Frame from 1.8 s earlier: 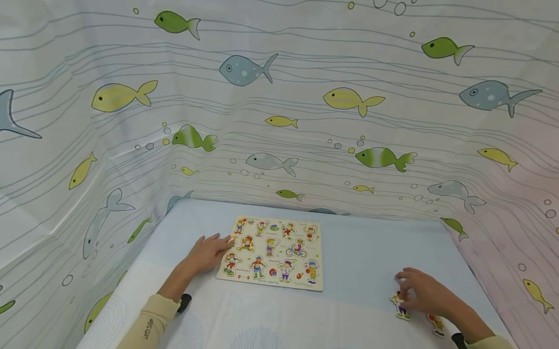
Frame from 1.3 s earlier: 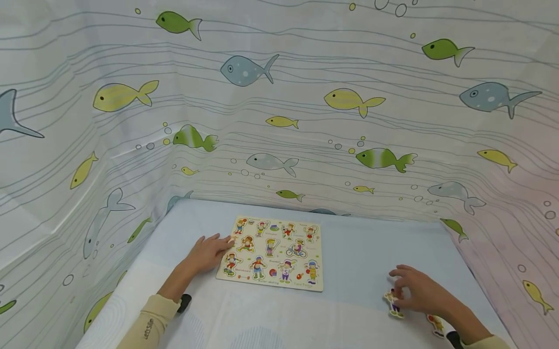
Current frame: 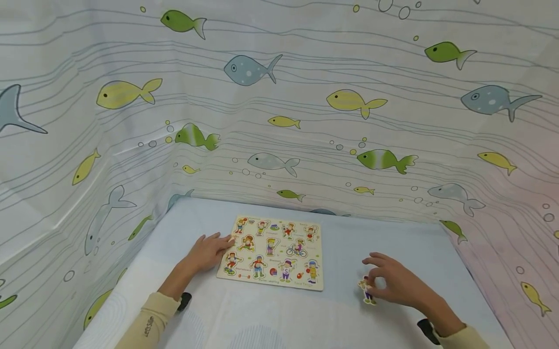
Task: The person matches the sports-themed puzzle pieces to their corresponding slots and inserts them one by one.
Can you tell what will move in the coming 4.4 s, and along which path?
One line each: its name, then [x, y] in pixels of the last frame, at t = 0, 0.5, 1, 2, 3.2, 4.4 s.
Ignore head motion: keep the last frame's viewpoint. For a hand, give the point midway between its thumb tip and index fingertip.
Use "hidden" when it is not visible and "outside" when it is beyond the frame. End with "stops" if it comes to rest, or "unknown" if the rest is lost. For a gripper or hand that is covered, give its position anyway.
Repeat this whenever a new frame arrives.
puzzle piece of child in purple shorts: [367, 291] [353, 286] [342, 280] [317, 272] [289, 269] [287, 271]
right hand: [365, 292] [351, 289] [339, 283] [316, 274] [286, 271] [282, 274]

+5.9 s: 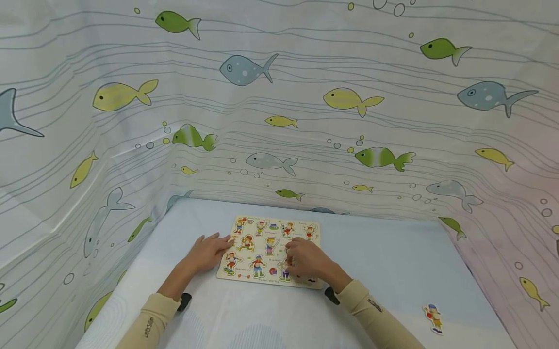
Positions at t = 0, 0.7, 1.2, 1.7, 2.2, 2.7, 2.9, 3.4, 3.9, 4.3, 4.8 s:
right hand: [283, 270] [295, 265] [312, 266] [329, 267] [346, 266] [358, 269] [363, 271] [375, 278] [389, 286] [402, 291] [417, 299]

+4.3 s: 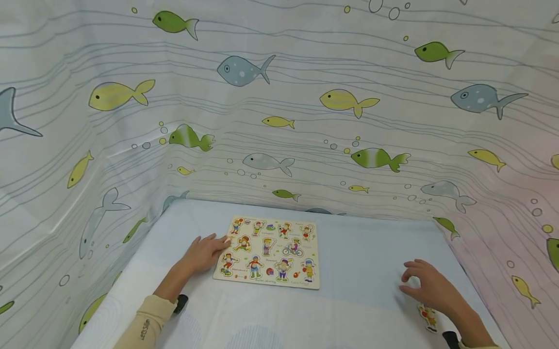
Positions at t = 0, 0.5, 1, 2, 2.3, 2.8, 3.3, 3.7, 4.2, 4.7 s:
puzzle piece of child with blue cap and red ball: [428, 317] [428, 317] [428, 317] [429, 316] [429, 317] [428, 317] [422, 310] [416, 303] [407, 291] [394, 281]
right hand: [398, 290] [412, 298] [422, 310] [424, 319] [424, 320] [423, 320] [419, 311] [416, 303] [403, 294] [390, 285]

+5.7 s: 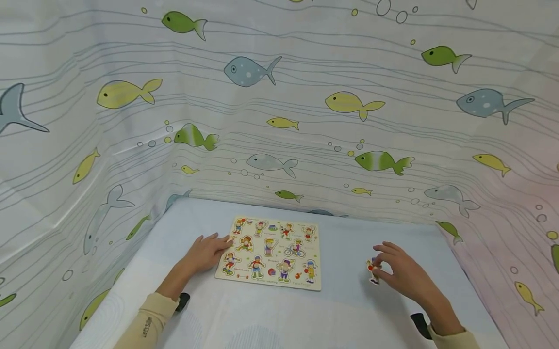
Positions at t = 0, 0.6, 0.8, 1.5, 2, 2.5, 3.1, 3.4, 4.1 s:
puzzle piece of child with blue cap and red ball: [374, 270] [358, 264] [354, 262] [337, 258] [327, 259] [312, 269] stops
right hand: [369, 274] [354, 268] [349, 267] [332, 262] [321, 263] [309, 268] [304, 273] stops

